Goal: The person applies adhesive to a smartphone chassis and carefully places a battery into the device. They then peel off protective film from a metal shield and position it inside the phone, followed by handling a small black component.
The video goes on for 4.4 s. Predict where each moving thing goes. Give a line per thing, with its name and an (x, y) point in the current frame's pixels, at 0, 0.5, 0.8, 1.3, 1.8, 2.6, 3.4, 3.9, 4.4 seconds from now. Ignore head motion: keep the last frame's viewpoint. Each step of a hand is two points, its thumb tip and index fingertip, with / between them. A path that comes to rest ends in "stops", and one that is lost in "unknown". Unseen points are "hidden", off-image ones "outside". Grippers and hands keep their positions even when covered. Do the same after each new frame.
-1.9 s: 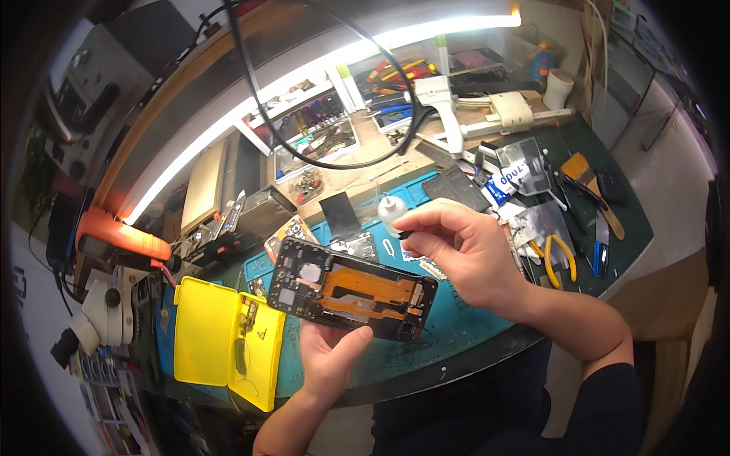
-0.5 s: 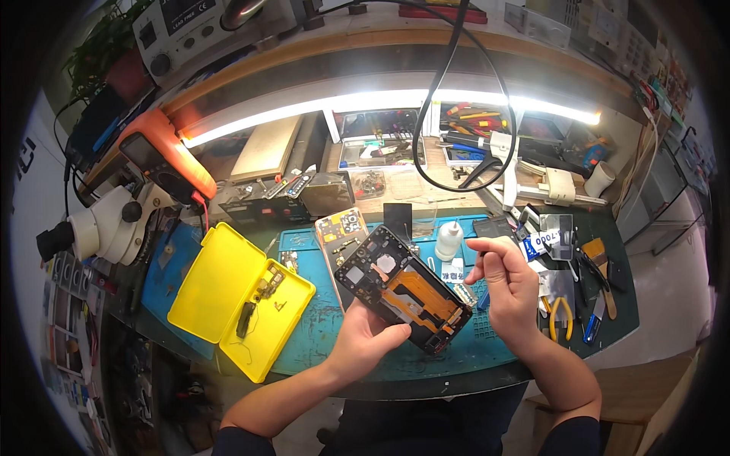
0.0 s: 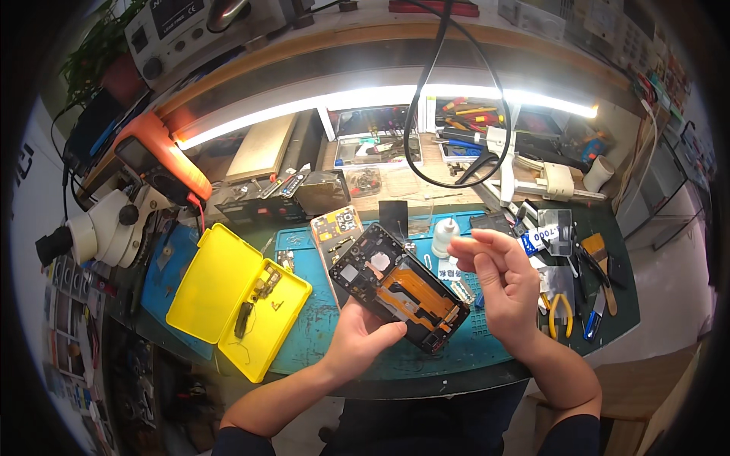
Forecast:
black phone chassis with orange flex cables: (399, 288) (398, 289) (399, 289) (398, 288) (400, 290) (426, 319) (427, 319) (424, 317) (418, 310)
left hand: (404, 328)/(396, 281) (405, 329)/(395, 282) (405, 329)/(394, 282) (403, 329)/(393, 282) (406, 331)/(395, 283) (419, 350)/(424, 294) (419, 351)/(424, 295) (419, 347)/(422, 296) (398, 323)/(405, 291)
right hand: (476, 257)/(472, 238) (476, 272)/(477, 276) (494, 262)/(480, 270) (477, 272)/(476, 284) (457, 279)/(465, 280) (432, 313)/(434, 292) (454, 290)/(458, 275) (471, 267)/(468, 247) (469, 262)/(468, 244)

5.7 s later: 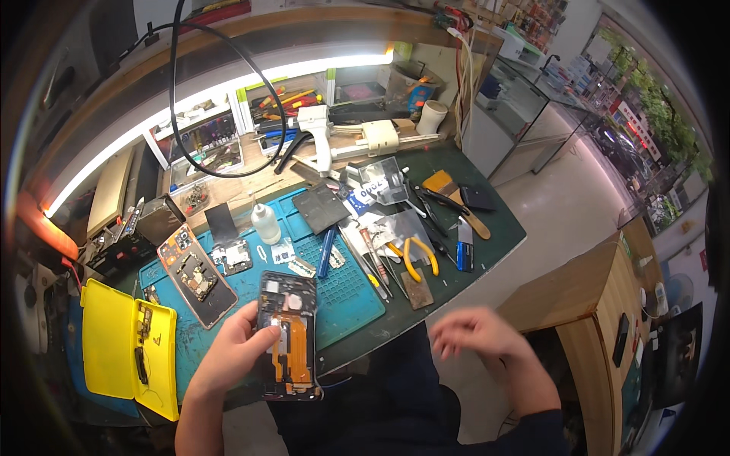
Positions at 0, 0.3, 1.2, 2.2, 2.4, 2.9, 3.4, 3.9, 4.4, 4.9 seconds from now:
clear plastic film with black patches: (383, 181) (385, 178) (254, 249) (261, 257) (253, 252) (214, 238) (226, 242) (228, 251) (226, 244) hidden
black phone battery: (321, 207) (321, 207) (321, 207) (329, 216) (294, 255) (245, 262) (261, 253) (256, 225) (249, 224) (243, 226)
left hand: (280, 331)/(284, 308) (280, 331)/(278, 308) (239, 250)/(257, 246) (241, 260)/(258, 249) (235, 257)/(251, 244) (209, 248)/(221, 234) (216, 249)/(227, 233) (227, 252)/(235, 228) (228, 258)/(235, 227) (221, 253)/(232, 228)
right hand: (446, 330)/(433, 328) (403, 182)/(415, 170) (326, 214)/(333, 194) (350, 225)/(348, 195) (299, 261)/(301, 237) (287, 248)/(243, 240) (286, 222)/(272, 208) (283, 221)/(272, 198) (272, 233)/(268, 213) (268, 238)/(264, 218)

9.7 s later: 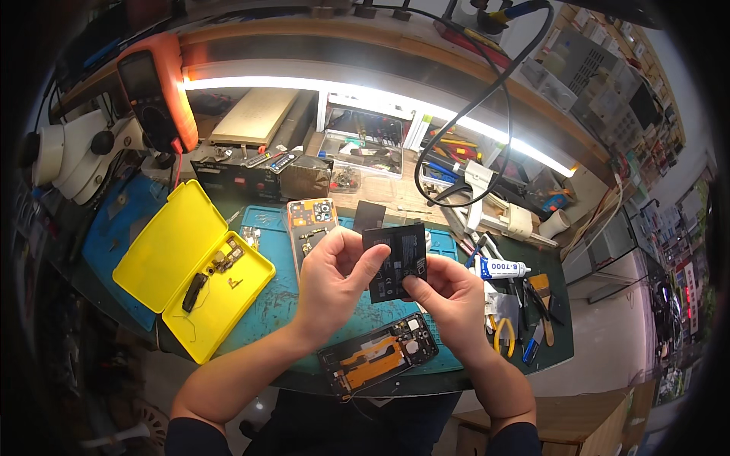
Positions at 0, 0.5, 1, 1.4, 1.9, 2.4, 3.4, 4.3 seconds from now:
clear plastic film with black patches: hidden hidden hidden (403, 282) (398, 278) (381, 245) stops
black phone battery: (395, 262) (404, 253) (406, 251) (399, 287) (393, 283) (377, 249) stops
left hand: (382, 251)/(374, 256) (383, 252)/(384, 253) (403, 277)/(395, 246) (391, 281)/(387, 267) (363, 242)/(389, 253) (355, 232)/(370, 231) (350, 233)/(356, 226) (349, 231)/(359, 227)
right hand: (410, 280)/(408, 260) (418, 271)/(418, 255) (421, 269)/(419, 255) (428, 281)/(431, 275) (434, 287)/(424, 280) (416, 269)/(413, 268) (414, 271)/(424, 250) (413, 259)/(422, 241)

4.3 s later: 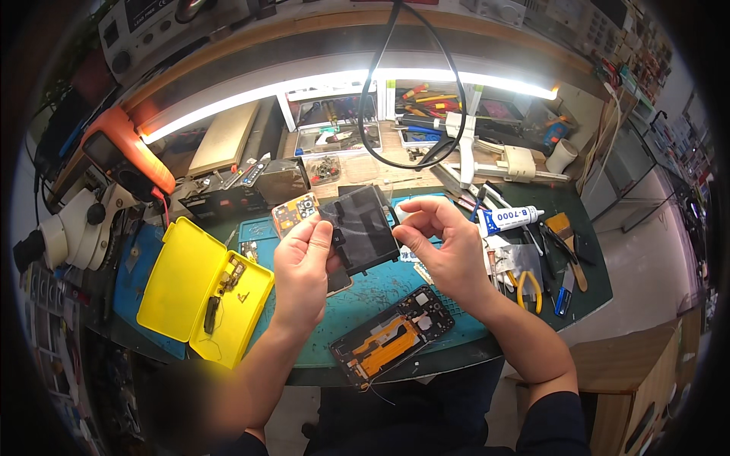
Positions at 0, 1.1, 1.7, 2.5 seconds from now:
clear plastic film with black patches: (360, 226) (372, 236) (374, 242) (366, 279)
black phone battery: (359, 231) (370, 245) (373, 254) (363, 282)
left hand: (325, 221)/(338, 215) (343, 234)/(356, 221) (340, 231)/(362, 228) (360, 256)/(389, 266)
right hand: (398, 233)/(404, 211) (411, 228)/(410, 199) (406, 227)/(402, 206) (387, 251)/(381, 235)

